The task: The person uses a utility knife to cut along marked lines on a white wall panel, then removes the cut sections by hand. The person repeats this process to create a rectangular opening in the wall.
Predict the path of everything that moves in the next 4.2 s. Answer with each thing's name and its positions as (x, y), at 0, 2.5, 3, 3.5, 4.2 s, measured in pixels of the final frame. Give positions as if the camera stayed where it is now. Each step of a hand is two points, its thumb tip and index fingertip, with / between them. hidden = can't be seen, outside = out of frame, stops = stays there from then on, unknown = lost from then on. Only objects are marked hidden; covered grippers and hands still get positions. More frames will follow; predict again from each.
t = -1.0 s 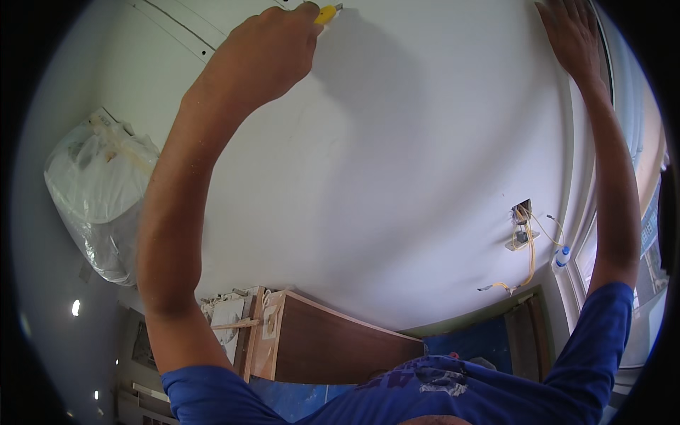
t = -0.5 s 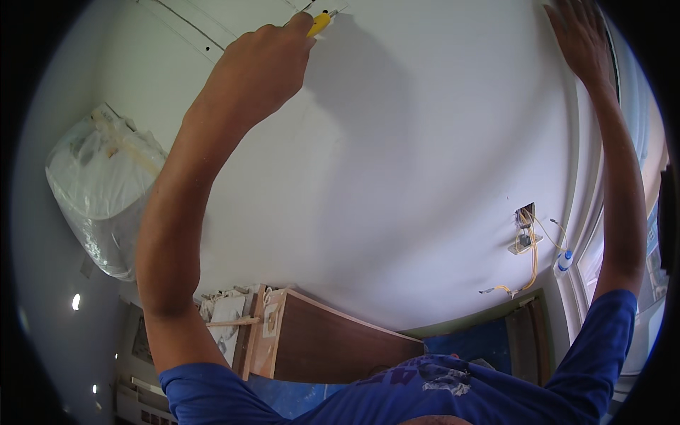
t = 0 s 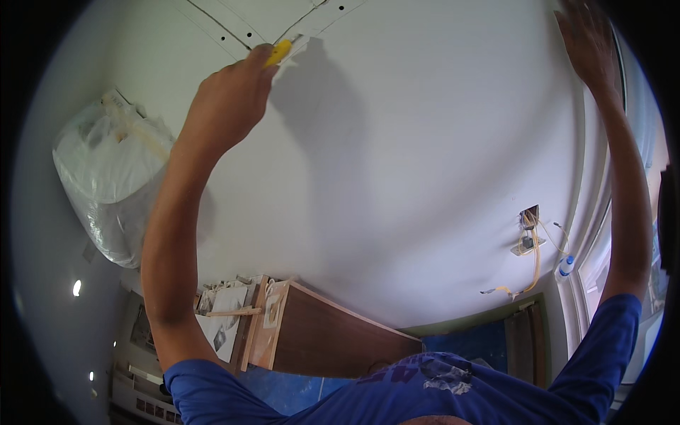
yellow utility knife: (278, 52) (268, 74) (265, 73) (327, 43) (354, 36)
left hand: (273, 65)/(267, 47) (266, 87)/(263, 67) (261, 95)/(252, 75) (326, 54)/(309, 45) (321, 53)/(320, 49)

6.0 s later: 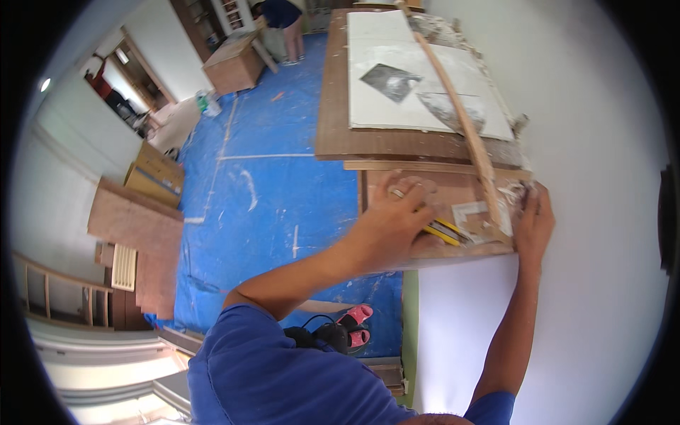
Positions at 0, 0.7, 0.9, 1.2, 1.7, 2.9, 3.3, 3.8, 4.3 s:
yellow utility knife: (440, 229) (446, 235) (448, 232) (443, 223) (451, 224) (427, 207) stops
left hand: (436, 243)/(443, 210) (437, 250)/(452, 215) (435, 246)/(449, 216) (434, 233)/(445, 205) (436, 234)/(443, 209) (519, 343)/(539, 335) (534, 341)/(548, 329) (531, 342)/(543, 328) (526, 339)/(538, 327)
right hand: (534, 192)/(530, 186) (531, 199)/(531, 195) (530, 200)/(534, 194) (531, 197)/(538, 189) (529, 196)/(544, 184) (527, 191)/(537, 180) (532, 194)/(538, 182) (531, 194)/(537, 183) (545, 201)/(547, 193)

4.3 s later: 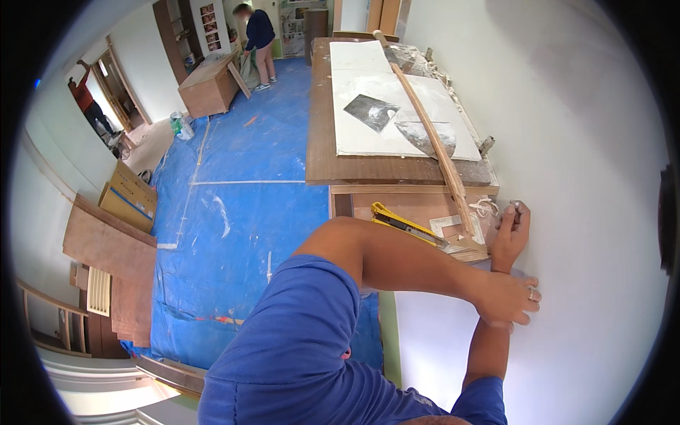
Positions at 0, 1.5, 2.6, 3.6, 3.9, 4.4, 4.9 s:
left hand: (509, 330)/(519, 318) (502, 332)/(506, 324) (507, 326)/(508, 316) (494, 310)/(505, 308) (495, 307)/(506, 309) (494, 307)/(503, 308) (490, 307)/(501, 306)
right hand: (509, 207)/(511, 199) (381, 356)/(380, 355) (396, 292)/(399, 287) unknown

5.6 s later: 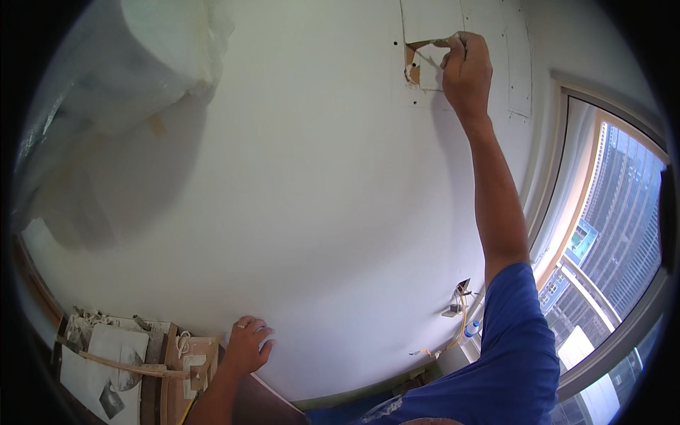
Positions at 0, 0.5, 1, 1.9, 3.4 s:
white and brown drywall paper strip: (429, 41) (453, 15) (420, 15) (457, 46) hidden
right hand: (454, 41)/(454, 40) (502, 42)/(496, 41) (424, 21)/(433, 23) (466, 3)/(465, 3) outside

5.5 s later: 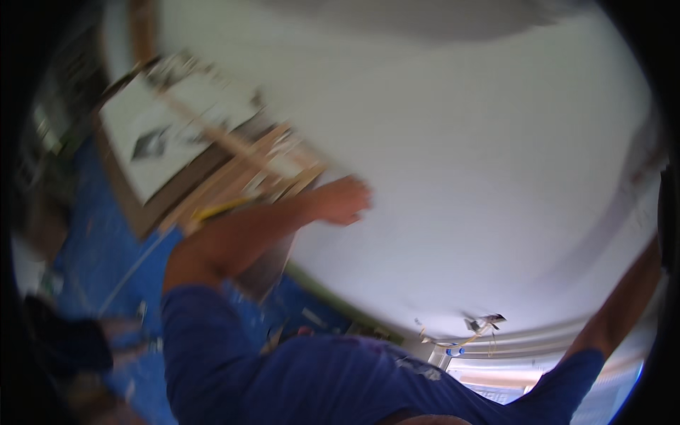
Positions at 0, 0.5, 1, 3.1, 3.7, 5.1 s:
yellow utility knife: (221, 209) (222, 211) (189, 180) hidden hidden hidden

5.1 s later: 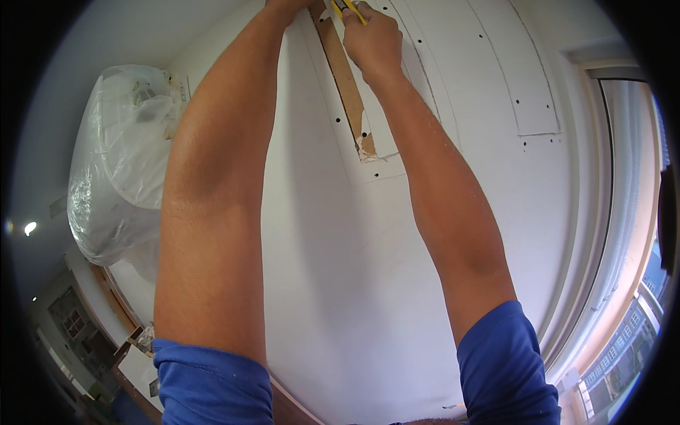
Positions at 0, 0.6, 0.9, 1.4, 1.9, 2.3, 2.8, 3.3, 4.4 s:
yellow utility knife: (347, 8) (345, 15) (422, 5) (399, 8) (409, 6) (405, 9) (411, 16) (421, 21) (427, 29)
left hand: outside outside outside (329, 0)/outside (303, 5)/outside (321, 28)/(322, 16) (319, 20)/(311, 21) (312, 15)/(312, 16) (319, 13)/(319, 9)
right hand: (351, 7)/(355, 1) (343, 16)/(358, 9) (413, 6)/(423, 2) (395, 7)/outside (408, 8)/outside (405, 12)/(411, 1) (403, 11)/(411, 2) (408, 10)/(414, 0) (408, 9)/outside

